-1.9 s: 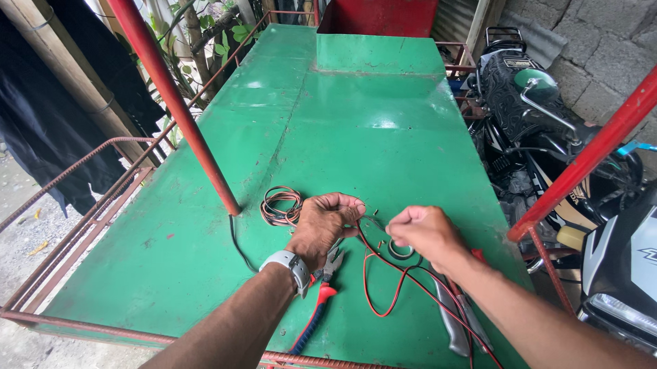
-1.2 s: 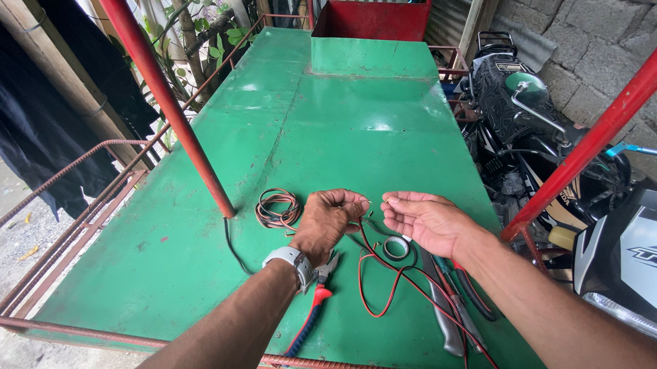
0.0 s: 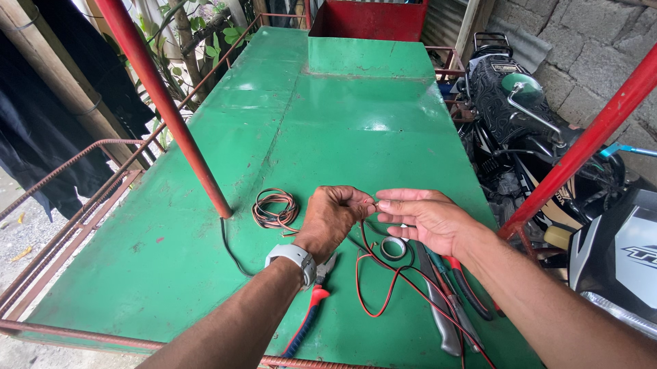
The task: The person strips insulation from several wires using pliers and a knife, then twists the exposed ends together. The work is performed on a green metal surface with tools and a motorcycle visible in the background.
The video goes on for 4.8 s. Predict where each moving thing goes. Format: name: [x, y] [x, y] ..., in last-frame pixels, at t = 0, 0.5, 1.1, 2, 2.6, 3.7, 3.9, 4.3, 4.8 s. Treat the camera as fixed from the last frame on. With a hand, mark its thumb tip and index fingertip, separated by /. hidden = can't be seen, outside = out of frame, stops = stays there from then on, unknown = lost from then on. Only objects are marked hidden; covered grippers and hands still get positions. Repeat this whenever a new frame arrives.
right hand: [387, 203]/[379, 197] [387, 201]/[380, 197] [386, 202]/[382, 201] [381, 205]/[375, 195] [383, 202]/[379, 200] [379, 204]/[380, 199] [379, 203]/[381, 200] [381, 201]/[387, 208] [386, 202]/[394, 206]

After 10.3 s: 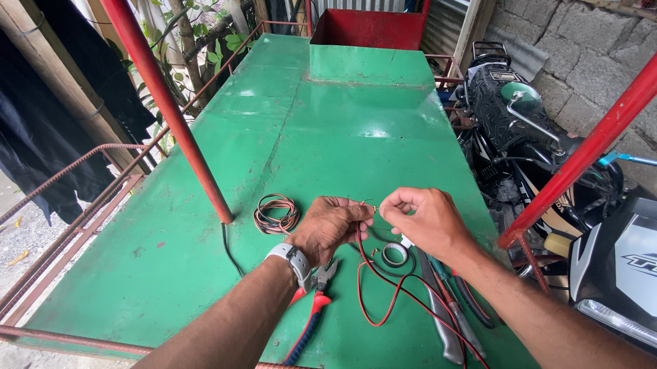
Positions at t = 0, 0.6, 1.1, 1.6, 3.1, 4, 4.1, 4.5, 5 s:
right hand: [387, 211]/[385, 214] [383, 211]/[383, 203] [388, 210]/[386, 213] [389, 206]/[388, 210] [386, 208]/[385, 205] [389, 207]/[384, 203] [388, 207]/[383, 204] [385, 209]/[383, 206] [389, 235]/[390, 233]

